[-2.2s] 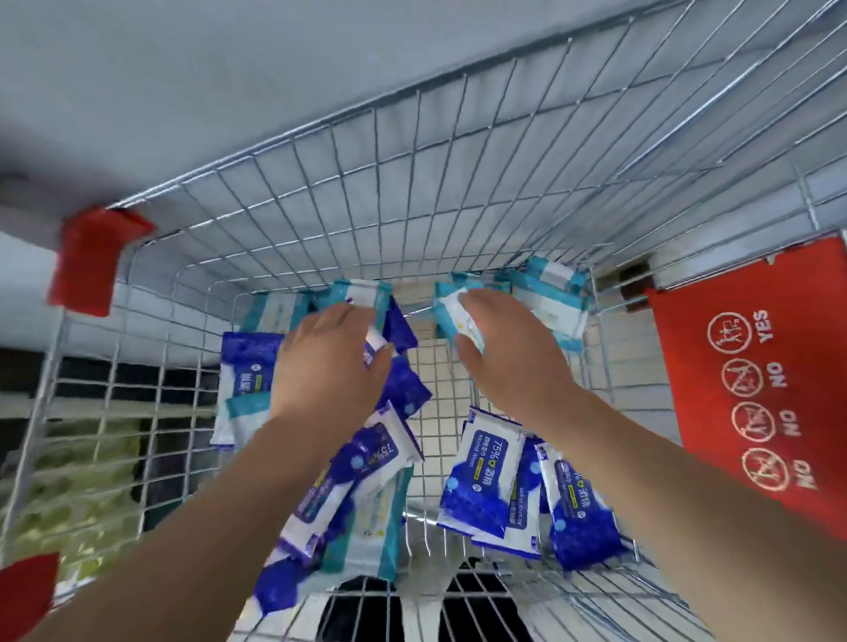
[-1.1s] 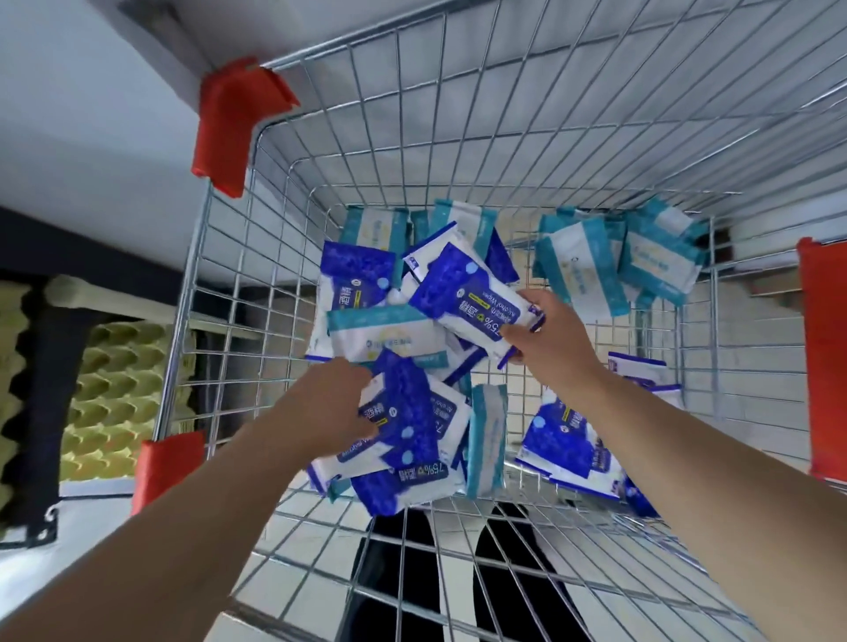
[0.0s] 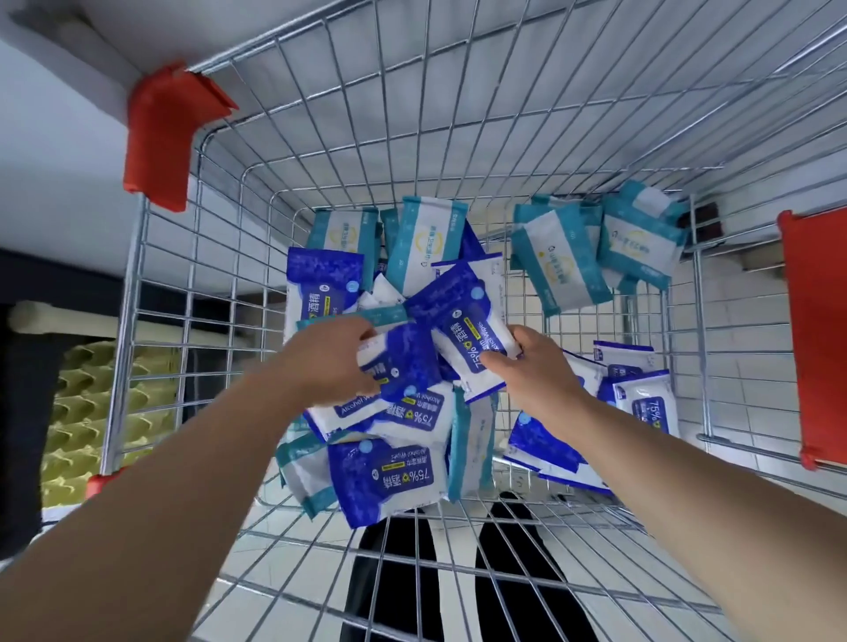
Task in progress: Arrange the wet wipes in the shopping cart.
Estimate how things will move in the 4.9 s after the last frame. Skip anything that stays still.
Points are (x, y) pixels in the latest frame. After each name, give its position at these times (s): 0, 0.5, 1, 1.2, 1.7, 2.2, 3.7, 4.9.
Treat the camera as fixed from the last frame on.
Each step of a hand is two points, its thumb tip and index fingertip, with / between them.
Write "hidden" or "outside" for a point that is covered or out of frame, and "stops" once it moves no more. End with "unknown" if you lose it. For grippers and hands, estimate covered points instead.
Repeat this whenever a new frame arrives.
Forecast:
blue alcohol wipes pack: (463, 327) (778, 325) (834, 425) outside (642, 433) stops
blue alcohol wipes pack: (375, 380) (487, 317) (559, 394) (581, 405) (561, 420) stops
teal and white wipes pack: (360, 339) (360, 339) (360, 339) (360, 339) (360, 339) (364, 344) (426, 325) (537, 241)
teal and white wipes pack: hidden hidden (306, 417) (306, 417) (306, 417) (358, 403) (377, 436) (400, 247)
left hand: (382, 384)/(375, 339) (500, 332)/(502, 300) (577, 401)/(548, 369) (603, 416)/(563, 361) (543, 349)/(524, 315) (357, 440)/(331, 377) (325, 467)/(326, 419) (407, 286)/(381, 262)
right hand: (485, 352)/(488, 356) (648, 352)/(647, 346) (714, 393)/(680, 359) (730, 402)/(691, 406) (620, 349)/(608, 311) (408, 353)/(403, 299) (437, 347)/(446, 342) (535, 282)/(533, 264)

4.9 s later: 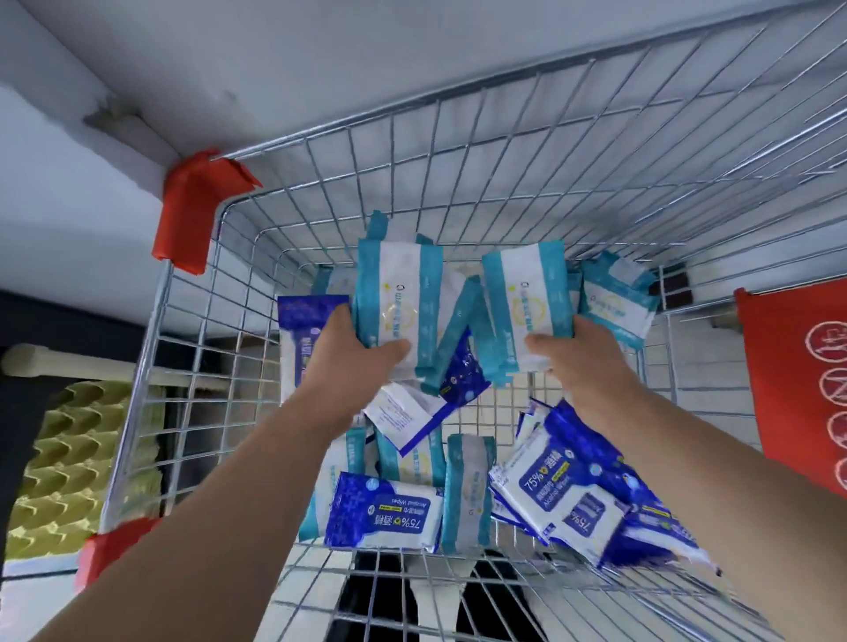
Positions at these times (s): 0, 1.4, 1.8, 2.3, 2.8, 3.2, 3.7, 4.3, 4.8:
teal and white wipes pack: (527, 307) (564, 316) (561, 336) stops
teal and white wipes pack: (400, 304) (534, 278) stops
white-backed blue wipes pack: (404, 413) (404, 413) (404, 413) (419, 368) (472, 316) (497, 291) (490, 365) (467, 362) (604, 355)
blue alcohol wipes pack: (310, 342) (310, 342) (321, 374) (333, 384) (395, 375) (392, 353) (397, 353) (383, 362) (471, 342)
left hand: (407, 343)/(383, 319) (429, 319)/(411, 303) (363, 331)/(329, 300) (339, 350)/(334, 344) (391, 377)/(400, 315) (387, 351)/(376, 326) (397, 353)/(395, 302) (376, 359)/(378, 333) (457, 338)/(445, 323)
right hand: (525, 343)/(523, 326) (519, 323)/(528, 282) (405, 332)/(413, 298) (422, 371)/(436, 337) (479, 317)/(474, 311) (508, 301)/(512, 274) (493, 374)/(488, 371) (479, 371)/(485, 354) (593, 368)/(592, 341)

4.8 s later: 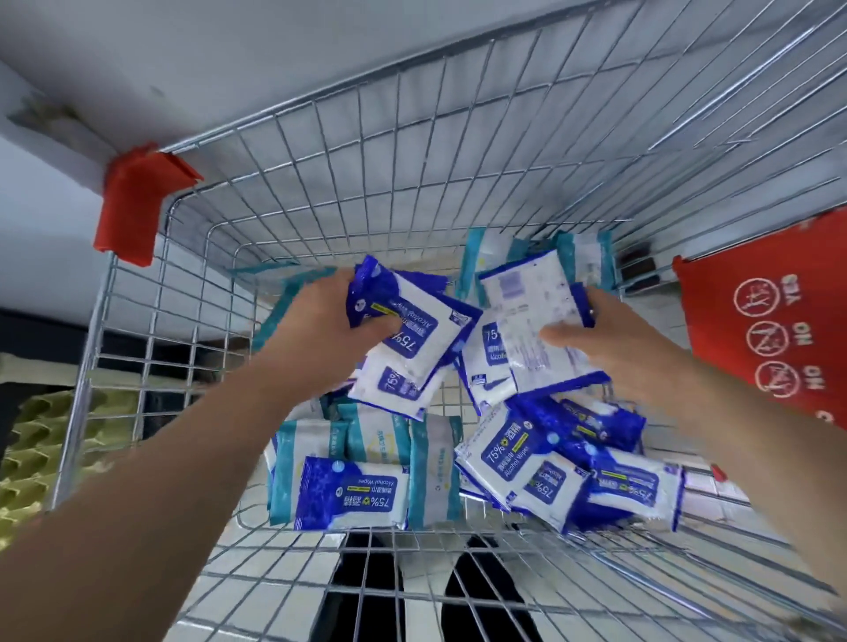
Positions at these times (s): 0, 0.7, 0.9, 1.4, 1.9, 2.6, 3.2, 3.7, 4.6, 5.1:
white-backed blue wipes pack: (543, 324) (626, 484) (639, 485) (628, 466) stops
blue alcohol wipes pack: (413, 318) (557, 482) (562, 484) (558, 494) stops
teal and white wipes pack: (435, 471) (435, 471) (435, 471) (435, 471) (433, 478) (396, 428) (397, 399) (577, 267) (604, 259) (609, 267)
teal and white wipes pack: (304, 461) (304, 461) (304, 461) (307, 456) (310, 451) (304, 458) (310, 420) (484, 270) (539, 266) (538, 265)
blue alcohol wipes pack: hidden (292, 415) (292, 415) (292, 415) hidden hidden hidden (430, 246) (473, 256) (468, 265)
left hand: (398, 314)/(386, 301) (566, 495)/(516, 393) (572, 492)/(504, 374) (377, 455)/(379, 422) (316, 455)/(311, 420) (296, 442)/(288, 411) (305, 408)/(297, 378) (466, 279)/(444, 273) (510, 275)/(457, 265) (325, 309)/(318, 261)
right hand: (537, 338)/(536, 313) (632, 494)/(628, 465) (620, 474)/(611, 420) (483, 423)/(472, 395) (440, 454)/(426, 428) (387, 420)/(382, 383) (399, 399)/(403, 368) (599, 267)/(597, 259) (616, 271)/(628, 232) (426, 309)/(430, 274)

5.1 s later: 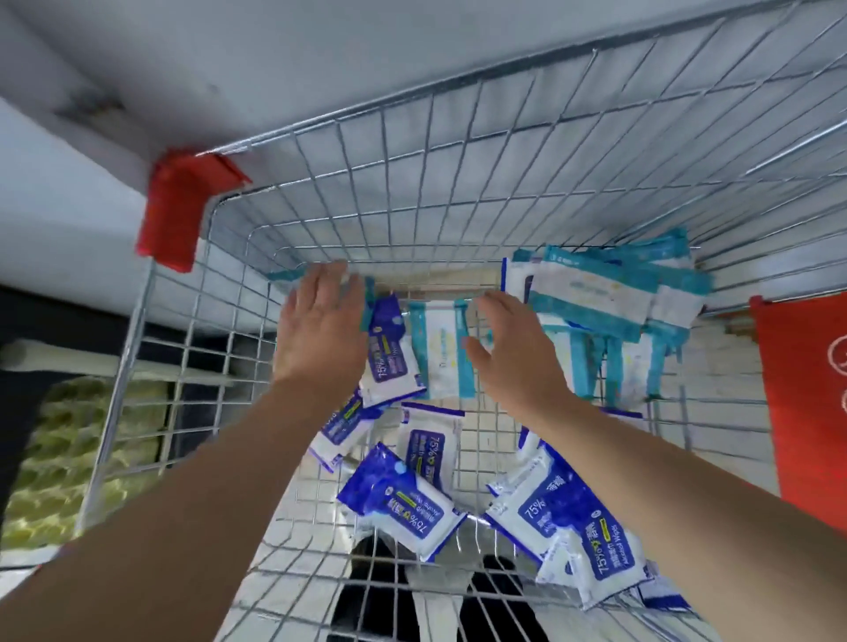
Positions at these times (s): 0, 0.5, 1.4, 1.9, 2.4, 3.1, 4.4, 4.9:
teal and white wipes pack: (342, 328) (355, 327) (423, 392) (563, 338) (611, 296) (590, 285) (575, 287) (577, 289)
teal and white wipes pack: (442, 348) (435, 352) (536, 381) (661, 333) (672, 274) (668, 269) (661, 263) (665, 276)
blue alcohol wipes pack: (519, 278) (519, 278) (519, 278) hidden hidden (512, 288) (486, 291) (514, 316)
left hand: (359, 325)/(355, 273) (339, 359)/(328, 347) (423, 365)/(405, 358) (567, 303)/(541, 307) (605, 285)/(580, 289) (489, 277)/(477, 292) (475, 289)/(461, 283) (454, 296)/(450, 285)
right hand: (467, 334)/(473, 295) (436, 348)/(435, 325) (538, 381)/(528, 355) (676, 333)/(670, 329) (613, 313)/(647, 268) (599, 289)/(644, 248) (572, 283)/(621, 251) (617, 291)/(633, 264)

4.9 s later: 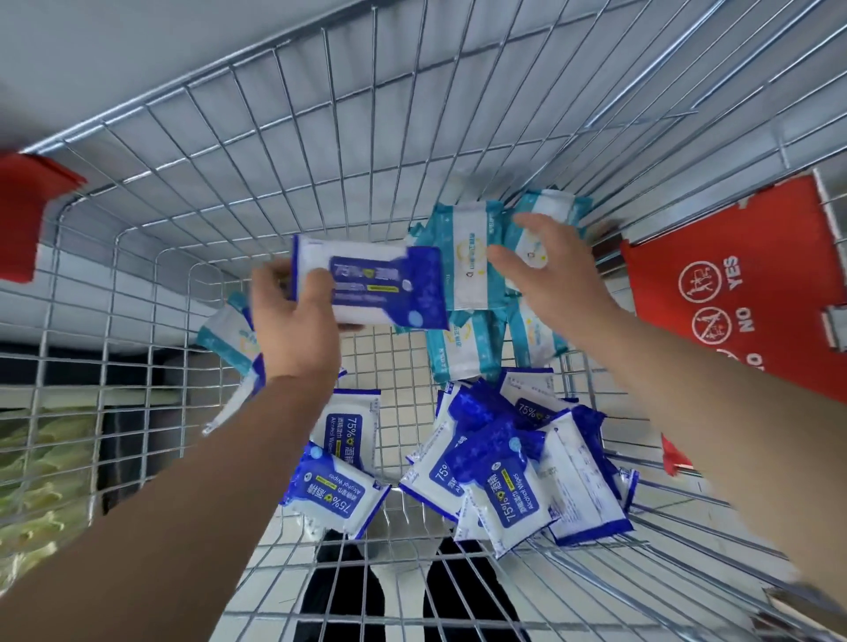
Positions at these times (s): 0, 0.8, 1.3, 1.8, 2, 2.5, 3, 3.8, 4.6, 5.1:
blue alcohol wipes pack: (368, 283) (530, 476) (509, 474) (509, 474) (509, 474) (509, 474) (509, 474) hidden hidden hidden
blue alcohol wipes pack: (333, 491) (333, 491) (333, 491) (319, 476) (282, 428) (290, 439) (304, 404) (513, 507) (526, 495) (526, 495)
blue alcohol wipes pack: (347, 430) (347, 430) (347, 430) (344, 428) (330, 401) (315, 380) (354, 358) (596, 486) stops
blue alcohol wipes pack: (288, 331) (288, 331) (288, 331) (288, 331) (288, 331) (283, 319) (303, 291) (539, 416) (486, 444) (486, 444)
teal and white wipes pack: (228, 335) (228, 335) (228, 335) (228, 335) (228, 335) (228, 335) (228, 335) (228, 335) (228, 335) (266, 343)
left hand: (318, 272)/(311, 262) (494, 458)/(462, 393) (321, 426)/(314, 404) (277, 445)/(277, 429) (225, 398)/(229, 396) (251, 409)/(235, 397) (265, 365)/(271, 367) (521, 465)/(487, 437) (475, 387)/(451, 353) (241, 352)/(220, 318)
right hand: (488, 250)/(509, 223) (551, 473)/(549, 454) (392, 415)/(394, 382) (362, 428)/(370, 410) (347, 390)/(355, 382) (299, 368)/(328, 340) (342, 341)/(344, 330) (597, 464)/(572, 404) (526, 387)/(524, 339) (308, 340)/(306, 309)

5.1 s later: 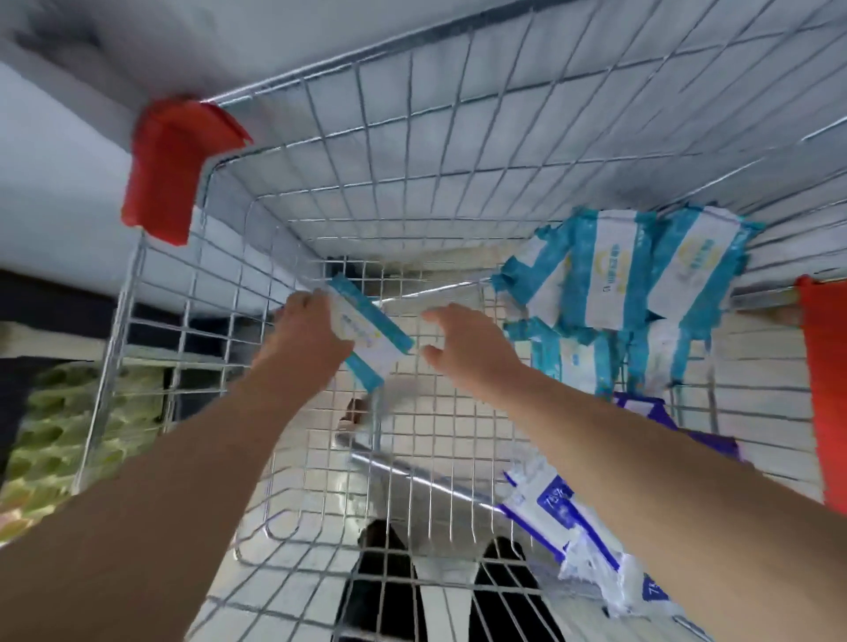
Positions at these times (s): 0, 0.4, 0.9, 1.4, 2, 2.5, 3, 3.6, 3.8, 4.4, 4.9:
blue alcohol wipes pack: (657, 543) (657, 543) (657, 543) (657, 543) (657, 543) (657, 543) (662, 541) (621, 502) (597, 506) (659, 464) hidden
blue alcohol wipes pack: (733, 544) (733, 544) (733, 544) (733, 544) (733, 544) (733, 544) (727, 541) (715, 533) (697, 529) outside hidden
teal and white wipes pack: (365, 334) (380, 335) (555, 273) (594, 297) (608, 284) (612, 283) (612, 283) (612, 283) (612, 283) hidden hidden
left hand: (346, 340)/(325, 301) (371, 330)/(356, 321) (558, 256)/(535, 263) (577, 296)/(524, 253) (601, 267)/(527, 275) (661, 394)/(625, 373) (671, 532)/(643, 493) (641, 515)/(595, 443) (616, 516)/(576, 447) (691, 503)/(594, 349) unknown
right hand: (421, 338)/(418, 304) (403, 344)/(401, 323) (674, 275)/(690, 249) (710, 282)/(718, 262) (701, 305)/(700, 284) (735, 423)/(723, 375) (735, 540)/(719, 448) (728, 511)/(731, 502) (709, 502)/(716, 475) outside unknown

